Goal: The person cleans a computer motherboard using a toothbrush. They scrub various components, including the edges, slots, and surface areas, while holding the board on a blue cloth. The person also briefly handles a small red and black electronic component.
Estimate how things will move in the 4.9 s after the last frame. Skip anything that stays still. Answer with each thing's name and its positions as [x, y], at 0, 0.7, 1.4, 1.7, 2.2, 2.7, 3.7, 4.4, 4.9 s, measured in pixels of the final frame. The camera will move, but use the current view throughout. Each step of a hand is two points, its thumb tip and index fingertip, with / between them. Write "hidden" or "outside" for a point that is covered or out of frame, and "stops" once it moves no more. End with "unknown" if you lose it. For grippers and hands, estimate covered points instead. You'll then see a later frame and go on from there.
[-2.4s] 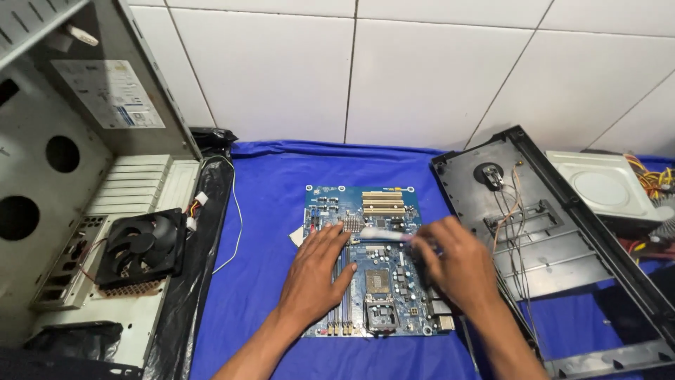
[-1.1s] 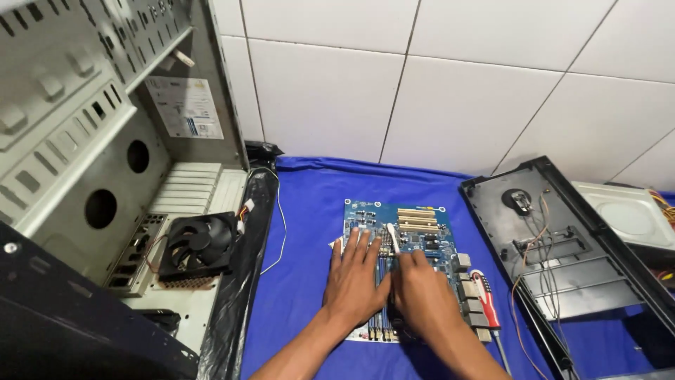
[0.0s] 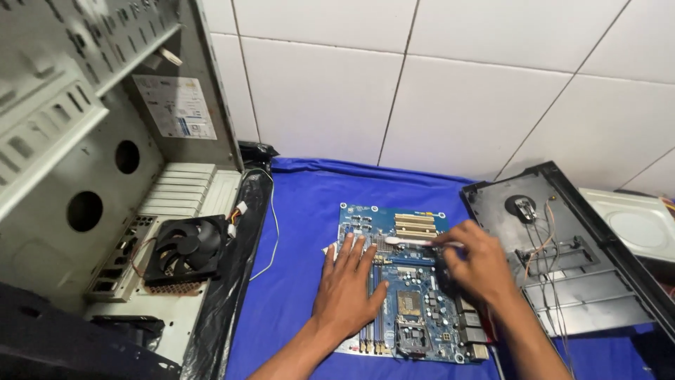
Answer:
white and purple toothbrush: [419, 243] [414, 246] [417, 252] [416, 249] [412, 252] [416, 247] [421, 245] [416, 248] [434, 232]
right hand: [451, 248]/[435, 244] [437, 253]/[431, 250] [442, 257]/[439, 251] [442, 257]/[432, 251] [438, 260]/[429, 253] [443, 254]/[433, 248] [445, 254]/[441, 250] [439, 255]/[436, 247] [450, 249]/[454, 240]

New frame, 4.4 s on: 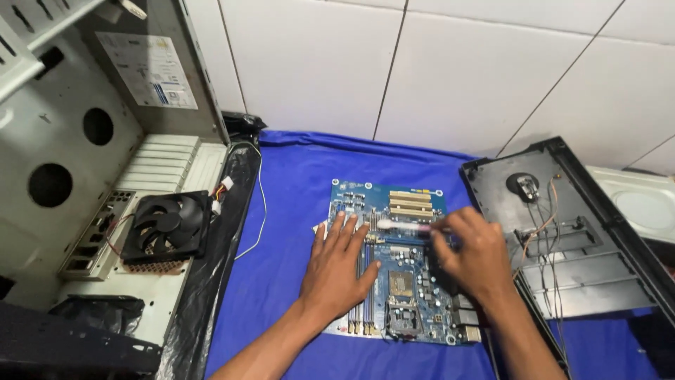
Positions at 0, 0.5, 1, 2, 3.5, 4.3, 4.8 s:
white and purple toothbrush: [411, 227] [430, 211] [405, 227] [427, 213] [412, 221] [414, 221] [420, 220]
right hand: [435, 234]/[432, 227] [447, 229]/[452, 219] [402, 257]/[411, 254] [425, 247]/[431, 241] [415, 254]/[412, 236] [415, 260]/[415, 235] [422, 258]/[415, 237]

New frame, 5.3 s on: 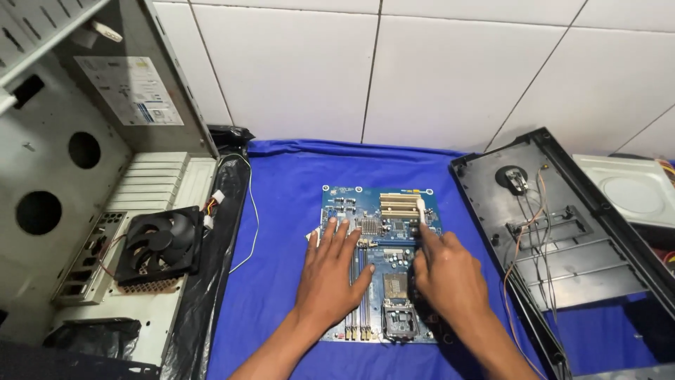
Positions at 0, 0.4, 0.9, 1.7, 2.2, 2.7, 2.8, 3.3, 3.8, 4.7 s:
white and purple toothbrush: [423, 220] [419, 224] [401, 231] [393, 237] [400, 233] [399, 234] [408, 222] [401, 226] [397, 225] [389, 248]
left hand: [371, 265]/[358, 231] [372, 266]/[358, 230] [371, 266]/[359, 230] [372, 267]/[348, 218] [344, 258]/[344, 237] stops
right hand: [421, 254]/[422, 223] [418, 262]/[414, 225] [409, 269]/[398, 236] [414, 265]/[398, 240] [433, 256]/[412, 235] [432, 256]/[412, 242] [440, 247]/[424, 232] [438, 250]/[419, 234] [431, 245]/[414, 230] [419, 255]/[407, 250]

